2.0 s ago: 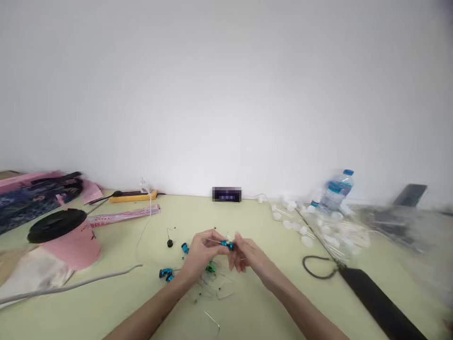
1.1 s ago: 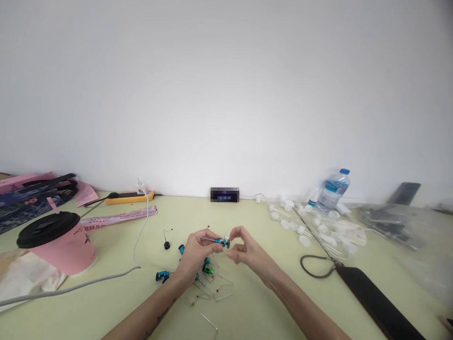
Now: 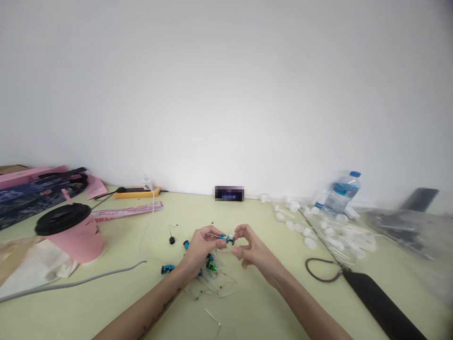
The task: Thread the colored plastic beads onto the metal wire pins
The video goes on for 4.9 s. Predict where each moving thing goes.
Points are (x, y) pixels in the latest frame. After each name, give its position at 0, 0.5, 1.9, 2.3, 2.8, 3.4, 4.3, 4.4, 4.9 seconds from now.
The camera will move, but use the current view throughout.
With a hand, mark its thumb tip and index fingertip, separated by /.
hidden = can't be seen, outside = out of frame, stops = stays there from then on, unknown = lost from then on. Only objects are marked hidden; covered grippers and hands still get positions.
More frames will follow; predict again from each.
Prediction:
blue bead on wire pin: (225, 238) (225, 240) (223, 241) (220, 237) (199, 228) (192, 226) stops
black screw cap: (233, 241) (234, 244) (232, 242) (233, 243) (271, 260) stops
left hand: (229, 242)/(225, 238) (230, 244)/(227, 239) (223, 233)/(222, 242) (221, 230)/(220, 241) (198, 230)/(204, 227) (206, 249)/(211, 252) (229, 242)/(230, 240) (228, 245)/(232, 242) (225, 233)/(221, 241)
right hand: (233, 245)/(236, 237) (237, 233)/(233, 245) (230, 249)/(228, 236) (234, 245)/(233, 249) (274, 256)/(271, 257) (268, 254)/(265, 257) (229, 234)/(234, 254) (228, 236)/(236, 256) (228, 234)/(225, 240)

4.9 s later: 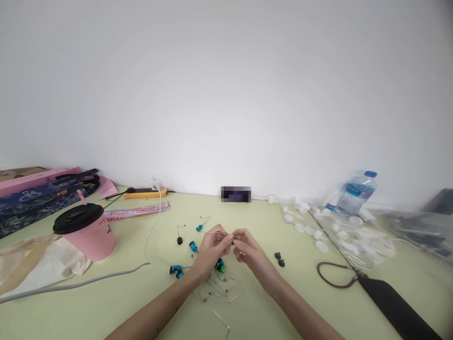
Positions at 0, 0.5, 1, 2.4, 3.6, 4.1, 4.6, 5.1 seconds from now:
black bead on wire pin: (231, 240) (236, 245) (231, 239) (231, 239) (231, 241) (224, 234) (214, 234) (209, 234)
black screw cap: (239, 247) (239, 246) (235, 240) (235, 241) (237, 244) (229, 245) (236, 236) (255, 250)
left hand: (233, 235)/(228, 243) (234, 236)/(230, 244) (231, 232)/(227, 241) (229, 230)/(224, 239) (230, 230)/(225, 240) (224, 227)/(221, 236) (219, 231)/(216, 234) (204, 235)/(204, 239)
right hand: (236, 236)/(233, 242) (240, 234)/(239, 257) (236, 241)/(238, 239) (235, 245)/(238, 235) (240, 234)/(236, 251) (231, 245)/(228, 248) (239, 239)/(235, 236) (259, 248)/(253, 250)

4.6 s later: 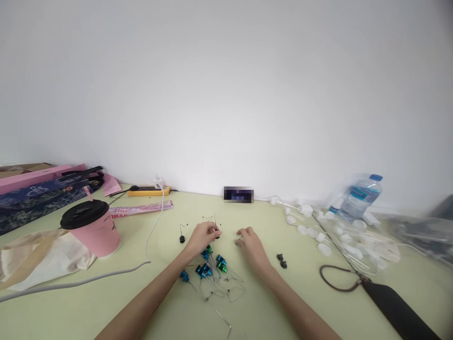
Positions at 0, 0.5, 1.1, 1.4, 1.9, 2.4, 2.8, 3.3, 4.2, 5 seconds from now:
black bead on wire pin: (217, 233) (212, 234) (206, 234) stops
black screw cap: (239, 236) (258, 251) (279, 268) (291, 277) stops
blue bead on wire pin: (220, 260) (220, 260) (220, 260) (220, 260) (219, 256) (226, 245) (242, 251) (240, 250) (241, 243) (241, 246)
black screw cap: hidden hidden hidden hidden hidden (228, 246) (247, 256) (246, 252) (245, 243) (246, 248)
left hand: (222, 231)/(219, 234) (207, 234)/(206, 238) (203, 234)/(203, 240) (218, 253)/(226, 258) (220, 255)/(224, 263) (228, 235)/(228, 238) (245, 257)/(241, 249) (239, 241)/(234, 250) (238, 241)/(235, 244) (237, 240)/(236, 243)
right hand: (241, 240)/(238, 237) (262, 249)/(256, 251) (281, 271)/(278, 268) (238, 276)/(235, 277) (238, 253)/(240, 263) (234, 261)/(233, 265) (243, 244)/(246, 262) (245, 242)/(247, 258) (244, 249)/(246, 237) (249, 241)/(246, 257)

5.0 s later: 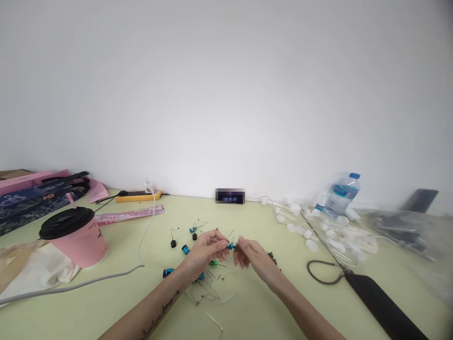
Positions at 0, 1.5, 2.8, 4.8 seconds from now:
blue bead on wire pin: (231, 246) (231, 245) (227, 248) (209, 243)
right hand: (239, 240)/(236, 256) (238, 237)/(235, 254) (239, 260)/(227, 258) (267, 252)/(265, 235)

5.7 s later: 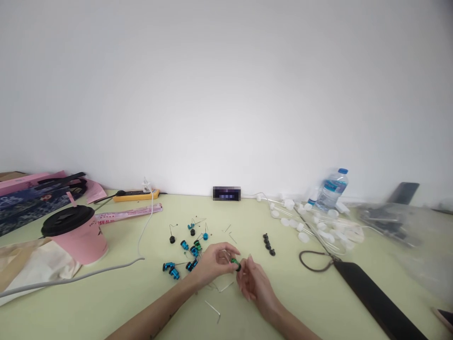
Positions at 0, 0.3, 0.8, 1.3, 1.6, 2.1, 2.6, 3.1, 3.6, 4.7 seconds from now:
green bead on wire pin: (234, 262) (237, 266) (241, 275) (240, 262) (237, 260) (236, 265) (236, 259) (238, 261) (233, 251) (235, 256)
black screw cap: (239, 267) (242, 267) hidden hidden hidden hidden (239, 259) (242, 261) (239, 253) (240, 260)
left hand: (239, 266)/(238, 257) (241, 269)/(244, 264) (242, 279)/(239, 279) (238, 256)/(231, 273) (235, 254)/(227, 270) (236, 255)/(226, 271) (235, 252)/(227, 267) (236, 252)/(228, 267) (232, 243)/(227, 262) (233, 245)/(228, 264)
right hand: (247, 255)/(241, 275) (242, 255)/(240, 279) (240, 259)/(251, 278) (245, 257)/(238, 277) (242, 256)/(237, 273) (240, 259)/(240, 266) (238, 264)/(240, 255) (242, 253)/(241, 267) (240, 259)/(241, 252) (242, 250)/(238, 265)

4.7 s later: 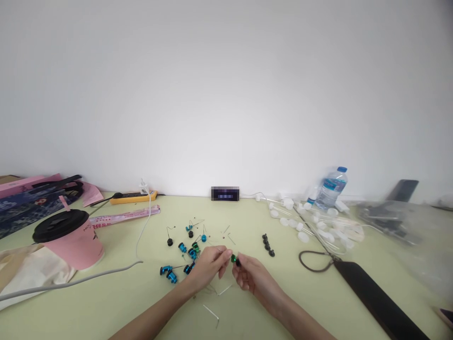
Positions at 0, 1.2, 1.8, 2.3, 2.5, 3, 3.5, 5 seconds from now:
green bead on wire pin: (234, 258) (232, 255) (231, 255) (219, 246) (207, 255) (162, 258) hidden hidden
black screw cap: (238, 263) (238, 257) (244, 255) (249, 253) (269, 267) (273, 265) stops
blue bead on wire pin: (183, 247) (183, 247) (183, 247) (183, 247) (183, 247) (183, 247) (183, 247) (190, 254)
left hand: (231, 247)/(226, 267) (230, 246)/(224, 272) (233, 259)/(236, 258) (224, 248)/(226, 249) (209, 258)/(215, 254) (159, 260)/(166, 258) (155, 255)/(151, 260) (192, 261)/(194, 258)
right hand: (240, 252)/(237, 267) (242, 261)/(237, 267) (237, 260)/(233, 268) (256, 259)/(249, 257) (272, 266)/(268, 268) (250, 282)/(239, 278) (233, 286)/(223, 286) (235, 286)/(224, 286)

